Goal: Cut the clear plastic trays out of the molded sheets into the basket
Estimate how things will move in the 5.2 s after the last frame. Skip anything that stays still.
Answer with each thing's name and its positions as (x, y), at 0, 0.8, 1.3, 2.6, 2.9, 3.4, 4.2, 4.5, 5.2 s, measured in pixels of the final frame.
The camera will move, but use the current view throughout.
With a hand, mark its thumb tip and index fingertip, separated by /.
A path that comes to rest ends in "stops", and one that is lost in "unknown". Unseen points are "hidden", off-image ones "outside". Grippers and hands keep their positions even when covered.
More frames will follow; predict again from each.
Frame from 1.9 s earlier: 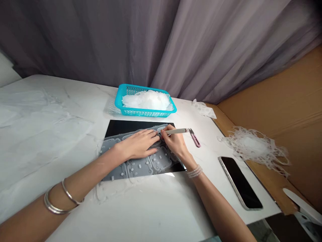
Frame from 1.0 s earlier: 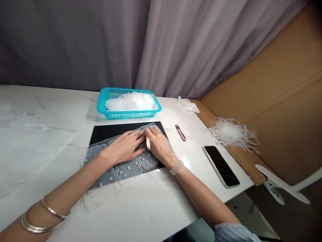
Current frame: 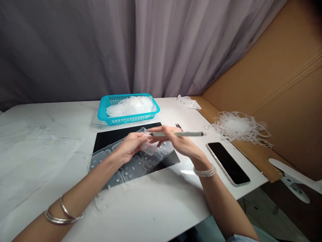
white craft knife: (179, 134) (173, 131) (174, 132) (186, 126) (189, 126) (184, 128) (166, 138) (164, 143) (175, 137)
clear molded plastic sheet: (130, 163) (130, 163) (130, 163) (130, 163) (130, 163) (130, 157) (125, 156) stops
clear plastic tray: (148, 144) (135, 128) (141, 134) hidden hidden hidden hidden hidden hidden
left hand: (152, 133)/(155, 138) (137, 123)/(137, 122) (137, 125)/(143, 125) unknown
right hand: (161, 126)/(151, 134) (166, 128)/(172, 130) (154, 131)/(165, 131) (181, 113)/(172, 117) (180, 115)/(176, 117) (169, 123)/(166, 123) (156, 137)/(160, 146) (157, 142)/(154, 146) (164, 134)/(158, 133)

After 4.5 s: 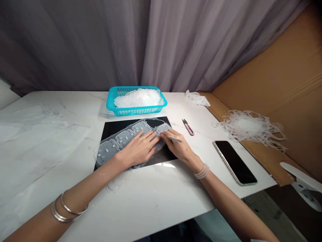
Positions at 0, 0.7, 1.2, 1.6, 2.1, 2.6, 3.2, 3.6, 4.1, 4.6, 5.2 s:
white craft knife: (170, 137) (182, 132) (191, 133) (186, 146) (178, 159) (175, 149) (184, 129) (180, 128) (187, 128) (190, 129) (198, 129)
left hand: (155, 147)/(160, 138) (154, 147)/(162, 138) (155, 147)/(162, 138) (156, 147)/(163, 138) (156, 147)/(163, 137) (158, 148)/(160, 137) (159, 146)/(159, 133) (159, 147)/(159, 134) (149, 134)/(150, 129) (131, 136)/(124, 127) (97, 135)/(98, 135)
right hand: (163, 135)/(160, 139) (171, 128)/(165, 127) (183, 124)/(173, 122) (171, 136)/(168, 142) (166, 145)/(165, 147) (163, 141)/(156, 137) (169, 122)/(161, 131) (162, 123)/(162, 128) (177, 117)/(172, 125) unknown

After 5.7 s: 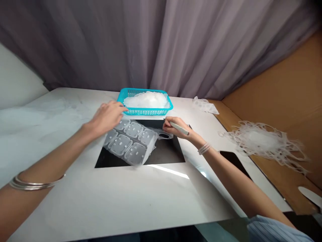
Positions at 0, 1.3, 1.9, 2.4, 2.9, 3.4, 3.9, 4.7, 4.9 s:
white craft knife: (177, 127) (171, 136) (164, 145) (162, 159) (164, 157) (160, 165) (200, 121) (153, 128) (151, 131)
clear molded plastic sheet: (132, 139) (133, 144) (131, 146) (131, 146) (130, 145) (131, 144) (133, 145) (127, 142) (127, 142)
clear plastic tray: hidden (149, 138) (149, 138) (149, 138) (149, 138) (149, 138) (178, 123) (142, 151) (142, 149)
left hand: (124, 113)/(127, 113) (144, 157)/(145, 147) (144, 158)/(144, 147) (144, 158)/(144, 147) (143, 158)/(144, 147) (143, 159)/(143, 150) (142, 157)/(146, 146) (144, 140)/(149, 142) (144, 141)/(148, 146)
right hand: (166, 128)/(172, 126) (154, 129)/(150, 129) (145, 143)/(143, 148) (148, 149)/(142, 150) (149, 149)/(142, 147) (147, 150)/(138, 148) (185, 117)/(185, 114) (146, 132)/(152, 141) (145, 137)/(149, 143)

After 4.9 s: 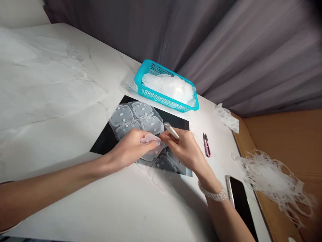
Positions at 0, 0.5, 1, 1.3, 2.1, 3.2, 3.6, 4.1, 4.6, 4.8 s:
white craft knife: (172, 131) (190, 123) (209, 132) (213, 130) (203, 121) (205, 119) (193, 95) (180, 122) (167, 126) (166, 127)
clear molded plastic sheet: (142, 136) (142, 136) (142, 136) (142, 136) (142, 136) (142, 136) (144, 145) stops
clear plastic tray: (150, 145) (150, 142) (153, 142) (156, 138) (160, 138) (169, 125) (180, 92) hidden hidden hidden
left hand: (161, 142)/(162, 149) (160, 133)/(165, 134) (160, 134)/(167, 127) (157, 131)/(165, 125) (137, 110)/(162, 121) (146, 123)/(152, 116) (141, 137)/(144, 122) (141, 140)/(143, 126) (142, 142)/(142, 132) (141, 142)/(141, 132)
right hand: (162, 135)/(163, 144) (177, 124)/(177, 133) (170, 137)/(168, 138) (173, 135)/(172, 136) (180, 122)/(176, 131) (180, 119)/(179, 125) (183, 93)/(186, 93) (189, 110)/(164, 116) (150, 120)/(147, 126) (147, 121)/(146, 129)

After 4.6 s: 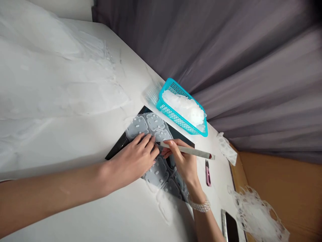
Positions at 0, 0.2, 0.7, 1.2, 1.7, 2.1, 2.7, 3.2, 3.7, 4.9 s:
white craft knife: (186, 150) (185, 151) (185, 170) (173, 180) (169, 185) (193, 156) (240, 174) (224, 161) (234, 170) (245, 151)
clear molded plastic sheet: (156, 161) (156, 160) (155, 161) (153, 160) (149, 160) (150, 158) (159, 161) (162, 164) (162, 164) (159, 163)
clear plastic tray: (163, 137) (163, 137) (163, 137) (163, 137) (163, 137) (169, 135) (197, 150) (177, 146) (174, 149) (199, 123)
left hand: (154, 157)/(155, 146) (155, 158)/(155, 147) (150, 160)/(155, 147) (146, 164)/(151, 153) (150, 163)/(153, 146) (152, 162)/(154, 146) (172, 146)/(170, 138) (177, 142)/(177, 146) (168, 132)/(168, 130) (157, 130)/(161, 122)
right hand: (171, 140)/(163, 144) (167, 140)/(162, 145) (165, 150)/(165, 161) (158, 157)/(154, 152) (157, 152)/(152, 143) (183, 141)/(177, 135) (223, 151)/(219, 144) (225, 142)/(201, 139) (237, 148)/(199, 143) (251, 131)/(218, 127)

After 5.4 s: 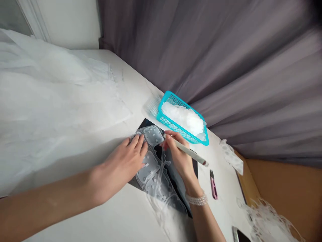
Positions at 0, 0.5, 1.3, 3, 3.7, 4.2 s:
white craft knife: (186, 151) (187, 152) (169, 154) (222, 172) (200, 170) (204, 189)
clear molded plastic sheet: (156, 171) (154, 175) (152, 178) hidden (167, 187) (167, 187)
clear plastic tray: (153, 136) (153, 136) (153, 136) (183, 151) (151, 156) (154, 158)
left hand: (142, 159)/(150, 145) (140, 168)/(149, 156) (140, 168)/(143, 150) unknown
right hand: (170, 134)/(165, 135) (167, 137)/(164, 139) (149, 142)/(144, 144) (206, 154)/(202, 149) (173, 150)/(185, 160) (175, 157)/(191, 167)

